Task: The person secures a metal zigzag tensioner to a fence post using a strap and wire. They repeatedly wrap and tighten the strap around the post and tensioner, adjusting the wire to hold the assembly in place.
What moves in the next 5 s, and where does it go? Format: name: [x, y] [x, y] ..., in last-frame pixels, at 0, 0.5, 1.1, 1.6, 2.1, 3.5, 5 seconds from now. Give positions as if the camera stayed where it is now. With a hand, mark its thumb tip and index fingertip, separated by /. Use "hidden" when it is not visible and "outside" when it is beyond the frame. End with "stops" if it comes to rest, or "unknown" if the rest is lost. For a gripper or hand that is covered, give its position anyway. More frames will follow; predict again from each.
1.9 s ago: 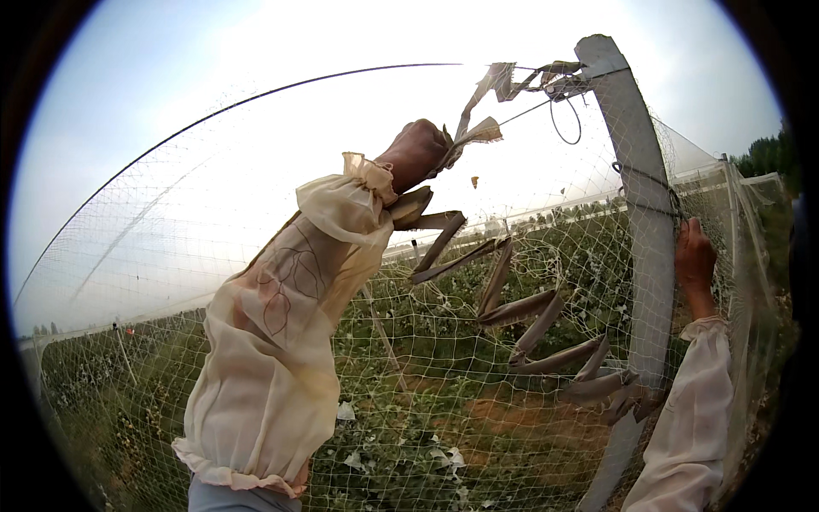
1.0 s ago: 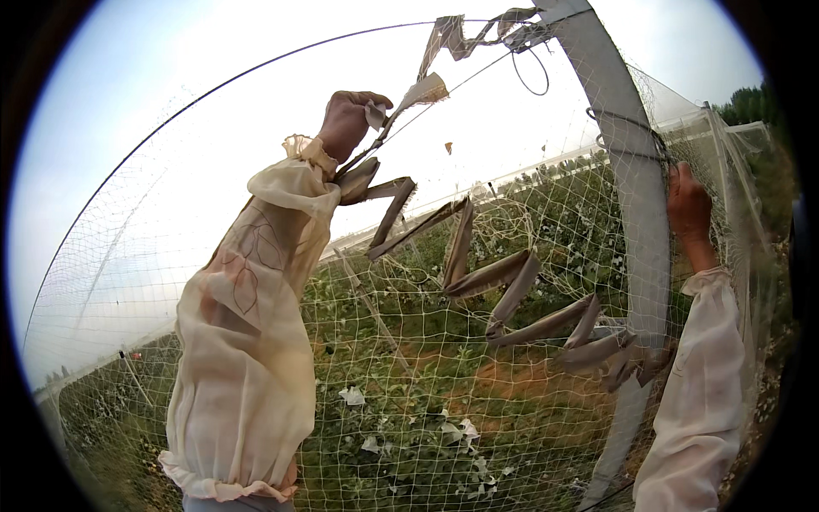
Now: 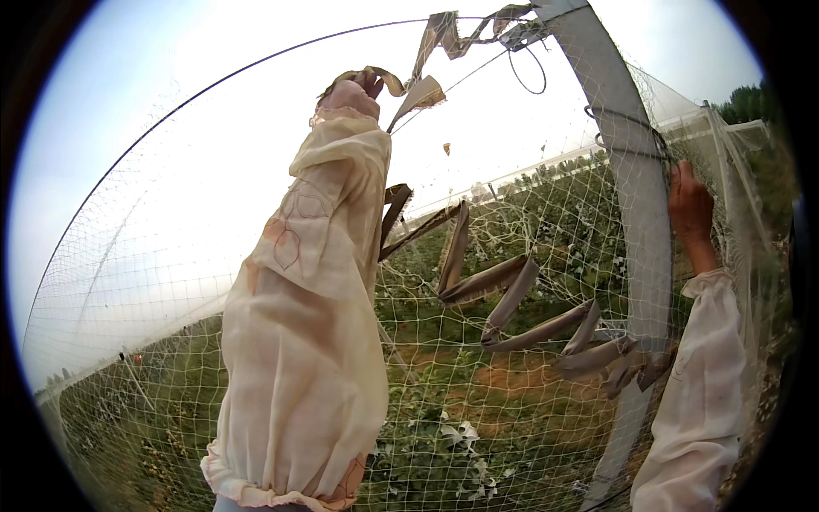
left hand: [354, 81]/[354, 73] [351, 76]/[354, 69] [359, 73]/[364, 68] [364, 71]/[371, 68] [367, 75]/[372, 73] [372, 81]/[379, 80] [383, 94]/[385, 83]

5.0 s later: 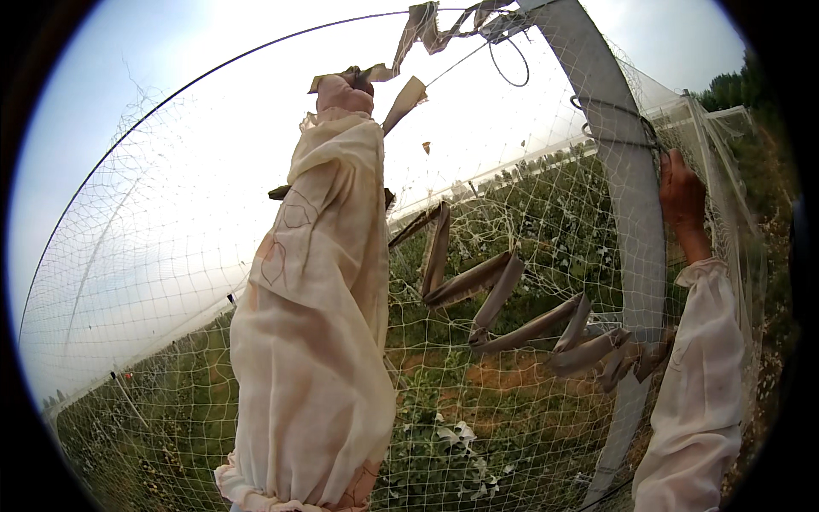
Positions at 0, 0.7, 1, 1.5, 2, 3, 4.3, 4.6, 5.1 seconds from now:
left hand: [365, 92]/[367, 80] [351, 71]/[359, 61] [336, 84]/[351, 72] [354, 86]/[361, 79] [358, 71]/[360, 66] [335, 72]/[345, 65] [328, 59]/[344, 54] [323, 79]/[341, 66] [351, 72]/[356, 64]

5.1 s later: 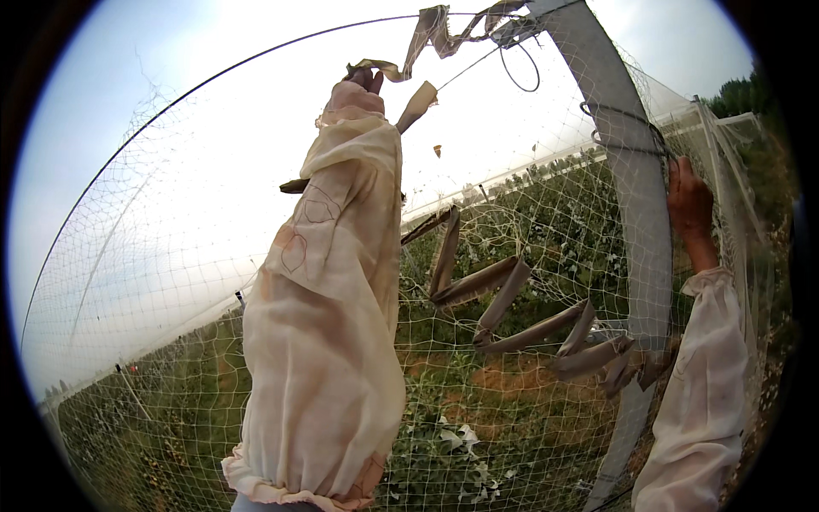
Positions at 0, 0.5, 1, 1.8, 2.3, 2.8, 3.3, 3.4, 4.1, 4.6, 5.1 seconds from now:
short crumpled gray-beige fabric strap: [425, 27] [432, 28] [428, 28] [429, 29] [438, 29] [437, 30] [435, 31] [442, 30] stops
left hand: [363, 75]/[368, 68] [384, 80]/[387, 86] [360, 80]/[366, 73] [355, 68]/[364, 55] [366, 71]/[380, 63] [359, 77]/[363, 69] [364, 71]/[367, 64] [367, 70]/[369, 62] [359, 70]/[368, 61] [367, 72]/[379, 65] [380, 71]/[377, 66]

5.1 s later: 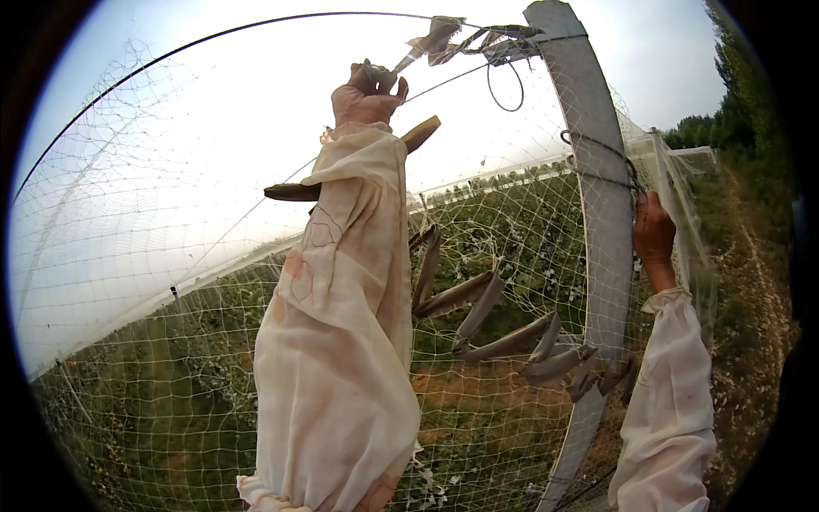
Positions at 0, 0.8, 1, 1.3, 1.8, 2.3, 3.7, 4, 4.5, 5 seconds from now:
left hand: [362, 67]/[361, 61] [347, 77]/[353, 62] [351, 76]/[358, 64] [344, 76]/[355, 69] [352, 81]/[354, 62] [347, 71]/[347, 60] [391, 82]/[393, 90] [382, 80]/[385, 88] [371, 81]/[375, 88] [399, 60]/[414, 56]

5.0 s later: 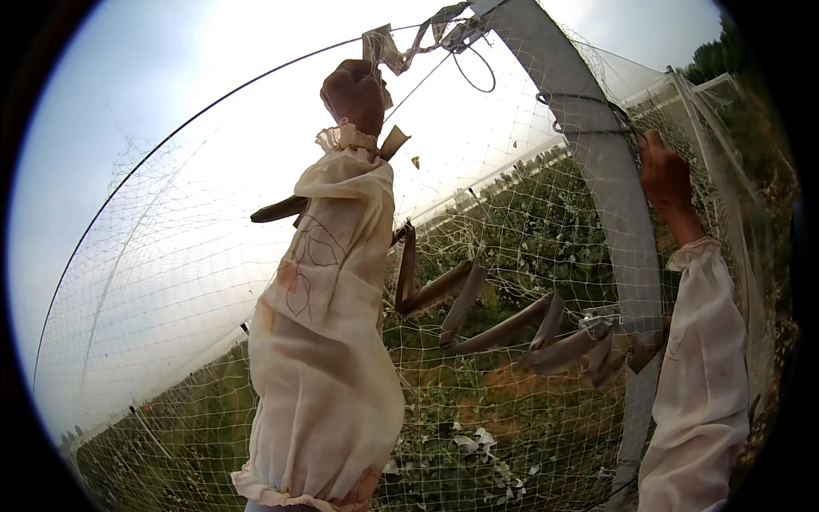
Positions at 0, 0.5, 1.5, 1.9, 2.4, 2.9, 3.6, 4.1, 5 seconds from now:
left hand: [359, 81]/[372, 72] [341, 79]/[347, 77] [297, 139]/[300, 140] [363, 101]/[361, 97] [349, 74]/[351, 84] [353, 62]/[364, 65] [343, 78]/[345, 78] [340, 80]/[351, 79] [332, 103]/[327, 101]

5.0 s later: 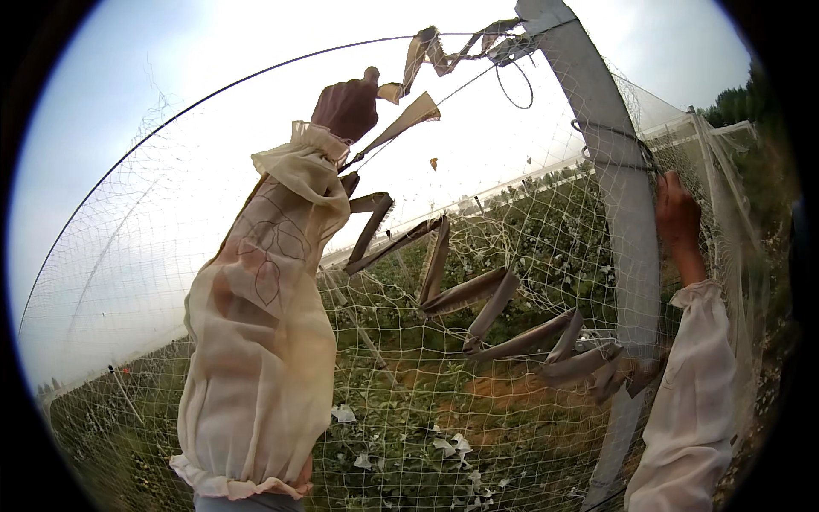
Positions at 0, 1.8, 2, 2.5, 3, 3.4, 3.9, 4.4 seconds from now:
left hand: [372, 92]/[366, 90] [340, 123]/[349, 117] [349, 132]/[364, 118] [373, 128]/[388, 123] [351, 113]/[360, 112] [350, 115]/[359, 119] [367, 101]/[375, 100] [363, 87]/[366, 81]

